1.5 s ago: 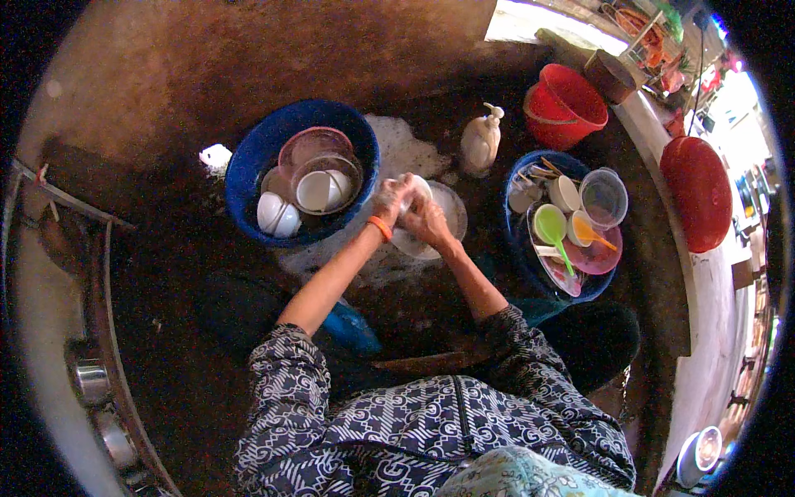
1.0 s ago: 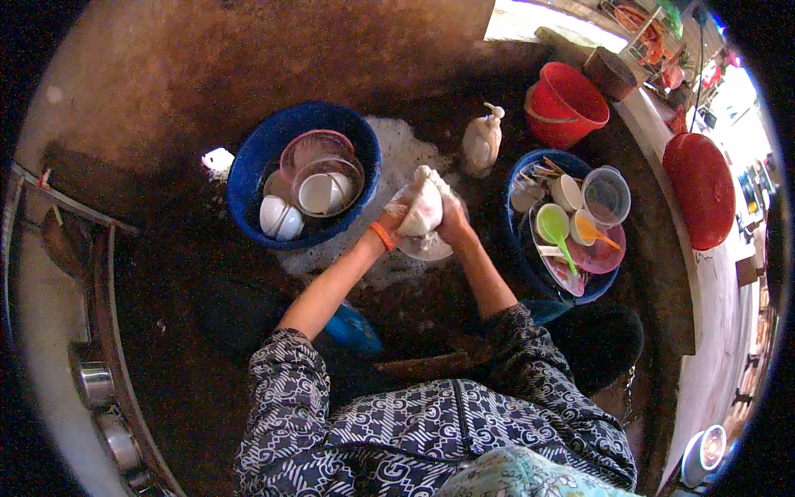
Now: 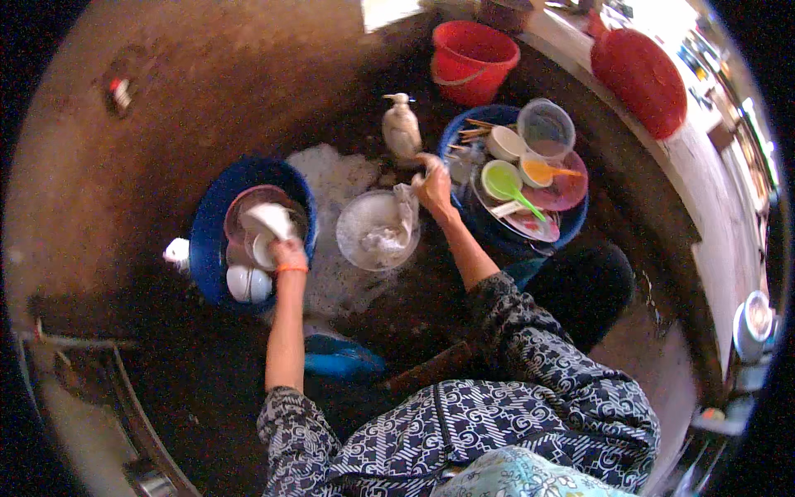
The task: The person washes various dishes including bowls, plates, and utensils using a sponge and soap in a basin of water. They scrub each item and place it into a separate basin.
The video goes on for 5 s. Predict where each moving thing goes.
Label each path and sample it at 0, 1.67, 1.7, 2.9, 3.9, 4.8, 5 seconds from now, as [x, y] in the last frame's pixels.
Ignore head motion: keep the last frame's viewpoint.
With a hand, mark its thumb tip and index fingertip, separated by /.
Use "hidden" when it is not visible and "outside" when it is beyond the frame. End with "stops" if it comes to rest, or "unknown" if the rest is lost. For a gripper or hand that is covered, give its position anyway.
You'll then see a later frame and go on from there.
small white bowl: [267, 221] [261, 256] stops
small white bowl: [498, 180] [329, 232] [328, 231] [359, 195] [361, 208] [362, 194] [356, 198]
soapy white dishcloth: [399, 221] [406, 216] [403, 218] [365, 208] [373, 201] [384, 193] [353, 196]
left hand: [275, 229]/[277, 227] [325, 234]/[327, 226] [323, 236]/[322, 228] [365, 194]/[361, 185] [347, 199]/[351, 193] [345, 187]/[338, 182] [347, 194]/[348, 185]
right hand: [416, 173]/[419, 159] [367, 232]/[366, 220] [374, 228]/[376, 215] [361, 212]/[339, 174] [360, 198]/[352, 165] [375, 192]/[378, 176] [354, 206]/[348, 180]

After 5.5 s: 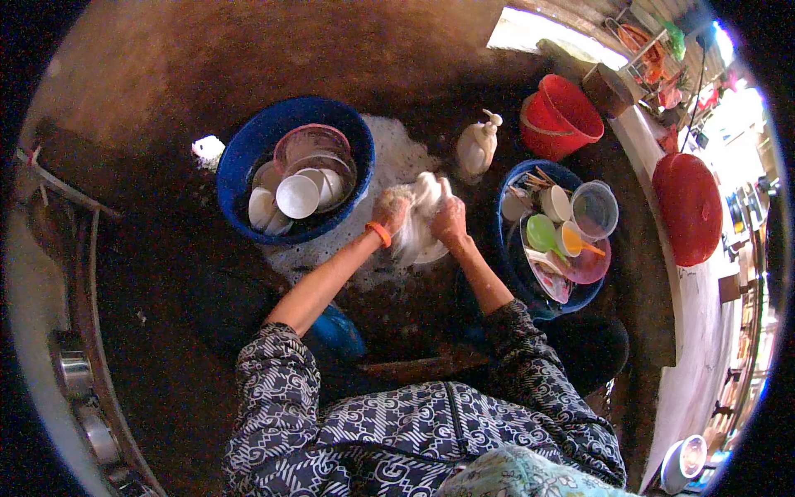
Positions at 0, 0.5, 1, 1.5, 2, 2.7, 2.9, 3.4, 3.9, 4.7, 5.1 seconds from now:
small white bowl: [407, 209] [408, 204] [409, 194] [407, 192] [404, 195] [384, 186] [387, 185] [393, 196] [373, 179] [399, 201] [421, 187]
soapy white dishcloth: [424, 211] [426, 208] [424, 230] [405, 216] [408, 225] [416, 195] [401, 191] [420, 189] [398, 195] [410, 194] [418, 216]
left hand: [414, 195]/[412, 195] [412, 201]/[409, 180] [402, 182]/[396, 171] [401, 180]/[394, 177] [400, 177]/[391, 180] [413, 202]/[419, 185] [402, 197]/[410, 183] [410, 210]/[412, 186] [385, 181]/[384, 169] [407, 193]/[404, 196] [415, 191]/[412, 171]
right hand: [427, 210]/[436, 185] [433, 208]/[439, 200] [419, 220]/[434, 203] [400, 224]/[399, 212] [407, 220]/[411, 203] [414, 194]/[415, 187] [385, 211]/[401, 189] [413, 182]/[420, 163] [400, 200]/[405, 183] [399, 212]/[395, 181] [412, 202]/[412, 194]

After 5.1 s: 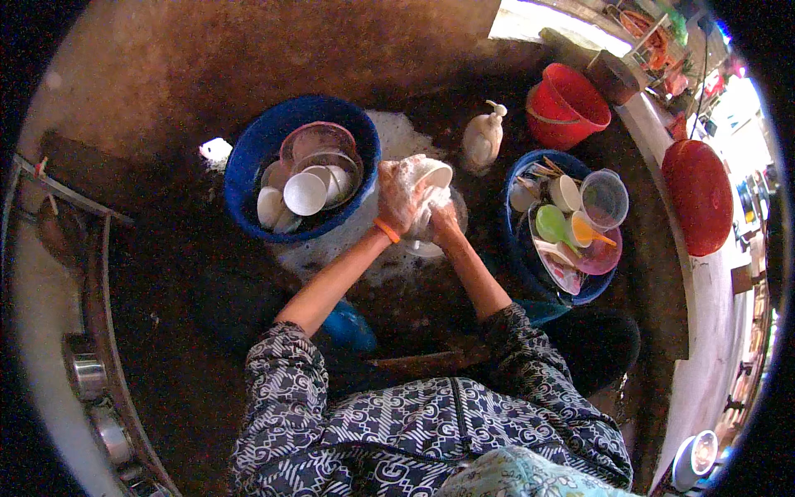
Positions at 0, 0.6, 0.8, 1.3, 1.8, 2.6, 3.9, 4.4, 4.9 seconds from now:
small white bowl: [430, 178] [413, 201] [346, 167] [286, 192] [301, 194] stops
soapy white dishcloth: [429, 206] [432, 229] [423, 218] [429, 221] [429, 221] [429, 221] [440, 238] [449, 176] [410, 211]
steel pot with black handles: [548, 253] [548, 253] [548, 253] [549, 252] [552, 251] [587, 160] [376, 162] [412, 185] [423, 200]
left hand: [424, 182]/[420, 162] [399, 189]/[401, 185] [326, 169]/[334, 166] [277, 190]/[262, 198] [301, 164]/[280, 155] [368, 152]/[367, 145] [315, 179]/[306, 152] [352, 198]/[349, 173] [370, 207]/[368, 189]
right hand: [422, 193]/[422, 185] [428, 200]/[431, 183] [427, 202]/[431, 188] [516, 217]/[525, 218] [533, 204]/[536, 208] [616, 169]/[605, 159] [431, 240]/[440, 221] [448, 174]/[442, 156] [400, 239]/[406, 202]

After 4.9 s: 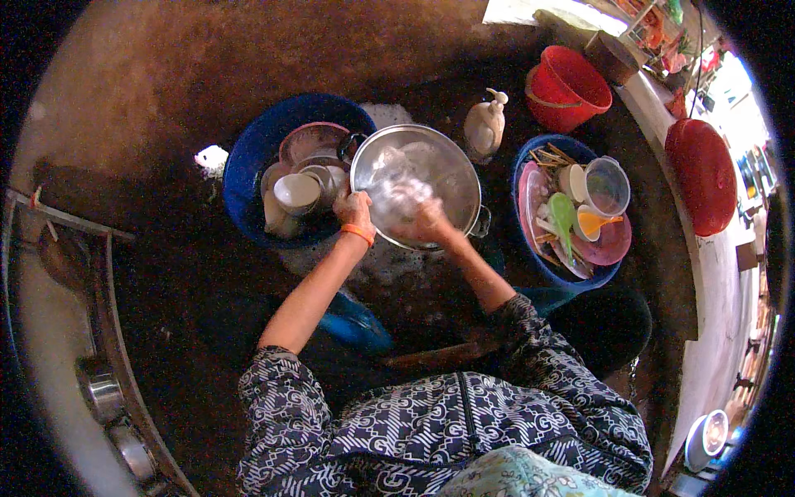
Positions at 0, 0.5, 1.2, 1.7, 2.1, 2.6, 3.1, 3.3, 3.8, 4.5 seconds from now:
soapy white dishcloth: [404, 199] [443, 172] [414, 150] [431, 156] [447, 174] [425, 141] [380, 205] [424, 193] [382, 213] [386, 207]
steel pot with black handles: [415, 186] [426, 183] [439, 186] [423, 203] [421, 186] [436, 197] [407, 173] [414, 178] [403, 172] [417, 187]
left hand: [364, 198]/[360, 180] [370, 192]/[367, 166] [376, 188]/[374, 173] [377, 181]/[381, 166] [363, 179]/[366, 164] [380, 188]/[378, 173] [343, 161]/[348, 165] [355, 165]/[355, 164] [335, 162]/[336, 160] [346, 177]/[344, 167]
right hand: [397, 228]/[400, 190] [433, 188]/[444, 157] [407, 172]/[414, 150] [437, 162]/[431, 155] [455, 172]/[451, 155] [417, 160]/[425, 124] [392, 226]/[385, 196] [435, 197]/[428, 175] [398, 223]/[391, 203] [386, 219]/[373, 197]

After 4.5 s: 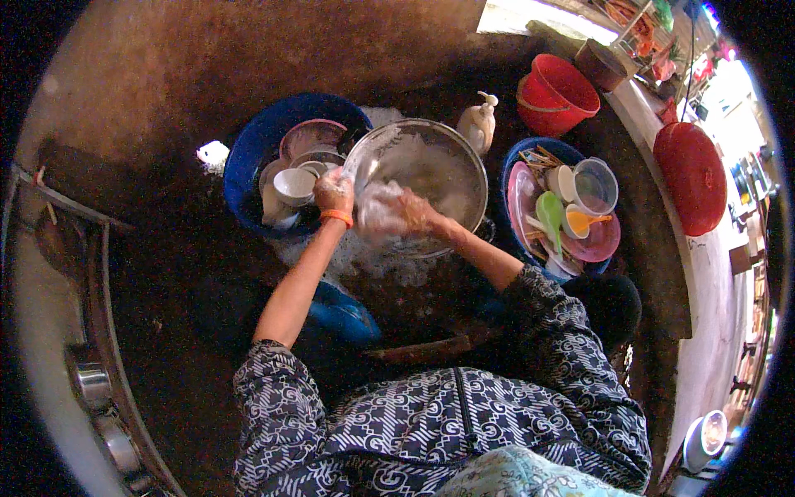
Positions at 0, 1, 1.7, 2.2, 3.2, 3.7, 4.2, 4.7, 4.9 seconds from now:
soapy white dishcloth: [383, 206] [446, 176] [453, 145] [393, 213] [389, 216] [418, 148] [502, 131] [497, 124] [489, 129]
steel pot with black handles: [414, 188] [406, 202] [435, 204] [411, 183] [406, 190] [406, 160] [431, 133] [404, 124] [393, 114]
left hand: [344, 178]/[341, 168] [341, 170]/[341, 170] [382, 212]/[386, 219] [365, 198]/[371, 202] [365, 199]/[360, 193] [357, 147]/[368, 148] [362, 159]/[384, 163] [331, 129]/[346, 118] [318, 123]/[333, 115]
right hand: [383, 219]/[370, 197] [443, 170]/[455, 154] [457, 148]/[465, 131] [398, 230]/[383, 201] [389, 240]/[385, 221] [408, 162]/[403, 134] [502, 110]/[490, 97] [484, 110]/[481, 101] [471, 130]/[476, 118]

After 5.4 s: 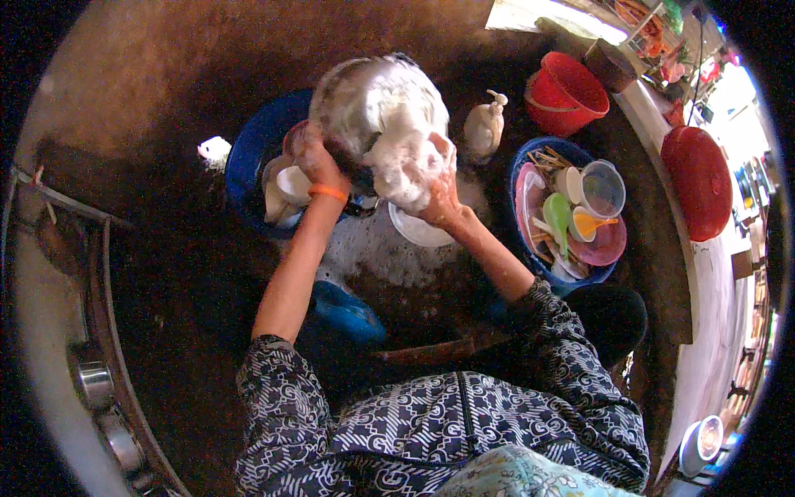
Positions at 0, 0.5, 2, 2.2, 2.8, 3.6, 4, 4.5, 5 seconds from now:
soapy white dishcloth: [406, 164] [471, 145] [418, 167] [392, 177] [414, 181] [431, 180] [421, 204] stops
steel pot with black handles: [378, 117] [385, 127] [359, 146] [355, 153] [370, 156] [315, 118] [189, 232] [237, 251] [235, 252]
clear plastic lid: hidden hidden hidden hidden hidden [533, 204] [533, 204] [524, 188] [528, 183]
left hand: [313, 124]/[321, 122] [322, 127]/[339, 126] [302, 148]/[326, 132] [309, 146]/[331, 138] [328, 136]/[349, 143] [261, 108]/[266, 105] [186, 197]/[186, 199] [222, 217]/[223, 225] [231, 224]/[227, 229]
right hand: [397, 181]/[401, 149] [444, 149]/[455, 132] [395, 172]/[407, 152] [367, 198]/[375, 159] [395, 182]/[403, 164] [417, 180]/[419, 176] [499, 162]/[516, 153] [498, 193]/[503, 193] [539, 152]/[542, 151]

